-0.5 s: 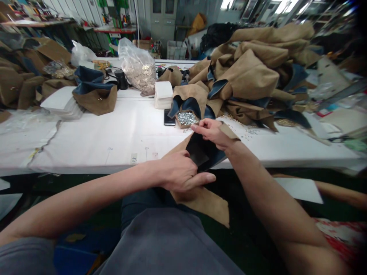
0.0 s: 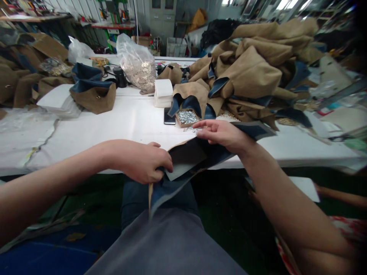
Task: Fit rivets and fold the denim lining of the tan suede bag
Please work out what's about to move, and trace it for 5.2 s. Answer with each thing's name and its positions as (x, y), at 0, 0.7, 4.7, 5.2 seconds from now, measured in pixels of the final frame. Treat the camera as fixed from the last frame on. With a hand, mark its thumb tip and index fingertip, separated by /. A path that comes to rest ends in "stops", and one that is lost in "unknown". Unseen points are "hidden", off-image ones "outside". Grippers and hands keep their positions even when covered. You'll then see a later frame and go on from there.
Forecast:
tan suede bag with denim lining: (192, 160) (197, 157) (176, 156) (177, 155)
left hand: (161, 172)/(169, 173) (164, 175)/(174, 177) (163, 133)/(156, 141) (165, 133)/(159, 140)
right hand: (195, 133)/(194, 129) (199, 131)/(205, 136) (175, 150)/(171, 149) (170, 150)/(169, 147)

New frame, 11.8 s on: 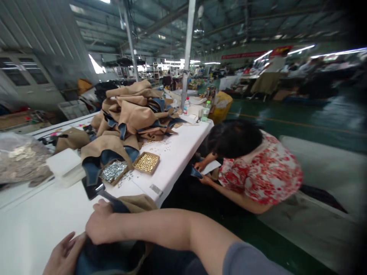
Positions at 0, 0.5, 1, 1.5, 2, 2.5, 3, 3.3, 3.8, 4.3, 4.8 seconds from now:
tan suede bag with denim lining: (115, 246) (120, 244) (125, 253) (124, 266) (134, 267) outside outside (151, 274) (151, 231) (150, 227) (150, 227)
left hand: (84, 228)/(81, 229) (80, 244)/(90, 250) (80, 256)/(94, 246) (110, 253)/(107, 243) (133, 267)/(123, 241) (132, 273)/(122, 245) outside/(134, 258) (130, 260)/(142, 238) (127, 190)/(133, 192) (149, 168)/(144, 167) (146, 164)/(147, 166)
right hand: (92, 232)/(98, 232) (98, 244)/(99, 235) (101, 241)/(99, 242) (113, 237)/(111, 239) (135, 234)/(125, 236) (140, 240)/(131, 247) (133, 246)/(118, 245) (137, 234)/(135, 236) (146, 201)/(145, 201) stops

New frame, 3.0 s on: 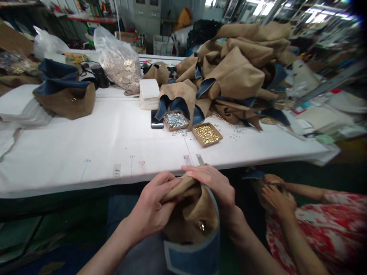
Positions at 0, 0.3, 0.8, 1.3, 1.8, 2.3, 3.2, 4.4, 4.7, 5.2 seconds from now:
tan suede bag with denim lining: (192, 218) (196, 213) (192, 185) (190, 181) (190, 181) (208, 200) (188, 211) (192, 212) (191, 211) (195, 212)
left hand: (177, 196)/(190, 192) (178, 188)/(195, 185) (196, 142)/(195, 147) (209, 140)/(205, 135) (210, 134)/(208, 136) (206, 166)/(206, 169) (187, 180)/(192, 180) (193, 181)/(196, 178) (191, 181)/(193, 187) (194, 177)/(190, 189)
right hand: (193, 185)/(188, 175) (197, 180)/(193, 179) (200, 162)/(198, 162) (198, 162)/(196, 162) (199, 162)/(195, 162) (213, 177)/(211, 174) (196, 187)/(195, 184) (198, 186)/(198, 183) stops

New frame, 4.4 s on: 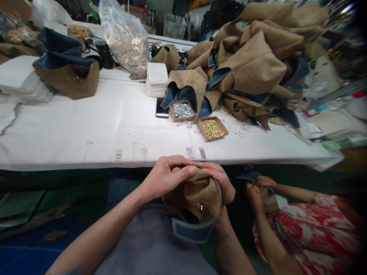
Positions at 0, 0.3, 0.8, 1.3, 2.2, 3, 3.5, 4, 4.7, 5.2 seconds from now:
tan suede bag with denim lining: (194, 200) (192, 199) (197, 201) (188, 178) (177, 169) (175, 162) (175, 164) (174, 158) (175, 157) (170, 153)
left hand: (198, 171)/(201, 168) (196, 170)/(196, 177) (200, 167)/(194, 179) (188, 176)/(174, 143) (168, 137)/(168, 145) (163, 135)/(163, 141) (164, 133)/(165, 141) (172, 131)/(157, 139) (177, 163)/(162, 161) (160, 161)/(153, 158)
right hand: (201, 177)/(202, 174) (200, 181)/(201, 177) (202, 179)/(203, 176) (186, 147)/(182, 144) (184, 123)/(179, 118) (193, 126)/(193, 128) (177, 139)/(172, 141) (169, 145)/(169, 147) (171, 145)/(166, 147) (171, 147)/(168, 147)

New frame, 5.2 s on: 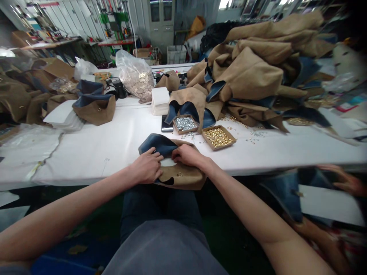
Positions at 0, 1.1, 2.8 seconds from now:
tan suede bag with denim lining: (175, 164) (168, 168) (166, 169)
left hand: (165, 172)/(158, 171) (157, 187)/(154, 176) (159, 188)/(153, 181)
right hand: (176, 159)/(173, 159) (166, 163)/(162, 165) (161, 151)/(163, 154)

